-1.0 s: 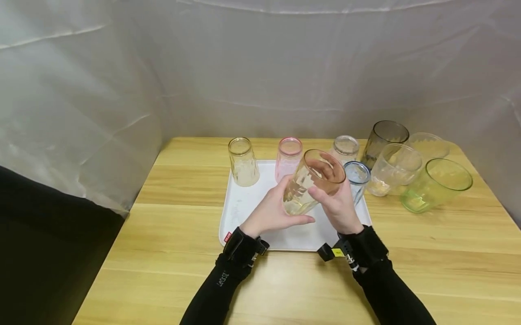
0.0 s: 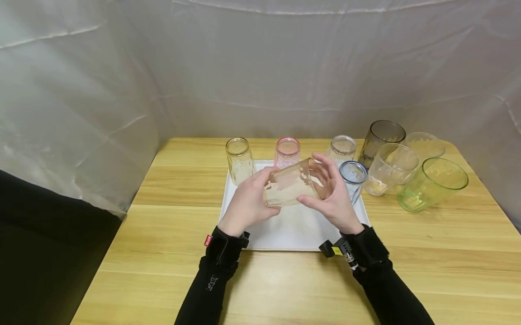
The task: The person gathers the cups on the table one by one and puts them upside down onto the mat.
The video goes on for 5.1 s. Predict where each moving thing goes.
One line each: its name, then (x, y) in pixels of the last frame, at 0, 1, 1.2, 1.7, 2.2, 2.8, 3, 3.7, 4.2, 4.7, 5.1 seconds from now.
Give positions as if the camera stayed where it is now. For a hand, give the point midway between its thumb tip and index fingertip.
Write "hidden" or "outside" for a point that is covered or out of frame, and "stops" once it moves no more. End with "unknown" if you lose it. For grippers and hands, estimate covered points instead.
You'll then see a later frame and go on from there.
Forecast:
amber glass cup: (294, 183) (288, 184) (287, 180) (280, 181) (275, 180) (274, 187) (278, 187) (287, 186) stops
left hand: (276, 190) (271, 181) (264, 165) (262, 163) (260, 164) (278, 172) (285, 172) (288, 175) (281, 183) stops
right hand: (302, 176) (302, 173) (307, 170) (298, 173) (293, 178) (307, 171) (311, 170) (314, 168) (308, 170) stops

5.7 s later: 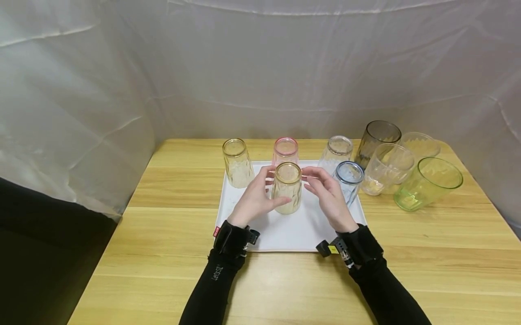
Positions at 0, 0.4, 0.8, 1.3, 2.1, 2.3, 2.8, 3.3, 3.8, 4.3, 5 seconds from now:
green glass cup: (427, 184) (427, 184) (427, 184) (427, 184) (427, 184) (427, 184) (428, 184) (428, 189) (414, 201) stops
left hand: (281, 183) (281, 174) (278, 165) (296, 168) (380, 185) (390, 193) (391, 203) (386, 206) (378, 209) (375, 209) (369, 208)
right hand: (304, 173) (311, 172) (312, 172) (329, 175) (459, 185) (461, 185) (433, 178) (427, 182) (414, 197) (417, 194) (409, 192)

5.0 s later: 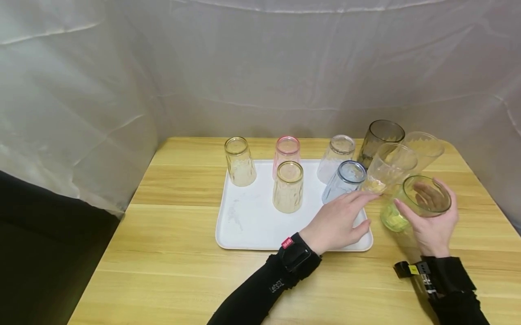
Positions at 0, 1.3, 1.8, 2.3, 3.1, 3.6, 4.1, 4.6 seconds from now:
green glass cup: (416, 203) (350, 190) (325, 183) (316, 185) (310, 184) (301, 187) (297, 189) (296, 184)
left hand: (371, 208) (294, 171) (299, 183) (309, 194) (300, 190) (288, 191) (287, 191) (285, 180)
right hand: (412, 193) (352, 176) (330, 166) (319, 172) (316, 173) (309, 176) (306, 180) (316, 171)

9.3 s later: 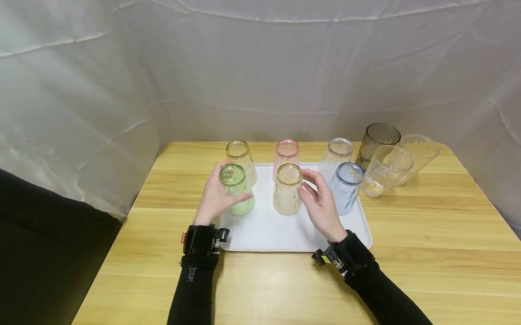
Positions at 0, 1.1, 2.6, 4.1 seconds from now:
left hand: (239, 179) (237, 178) (315, 166) (360, 191)
right hand: (297, 180) (296, 181) (398, 169) (386, 171)

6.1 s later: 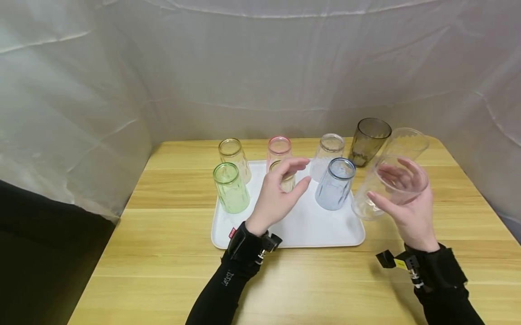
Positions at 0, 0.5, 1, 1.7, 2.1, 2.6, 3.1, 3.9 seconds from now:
clear glass cup: (389, 188) (343, 180) (311, 177) (304, 178) (299, 178) (287, 183) (289, 188) (286, 179)
left hand: (306, 171) (292, 174) (288, 176) (300, 186) (292, 185) (278, 186) (280, 192) (263, 164)
right hand: (381, 179) (338, 169) (312, 161) (307, 166) (308, 166) (308, 166) (299, 173) (313, 164)

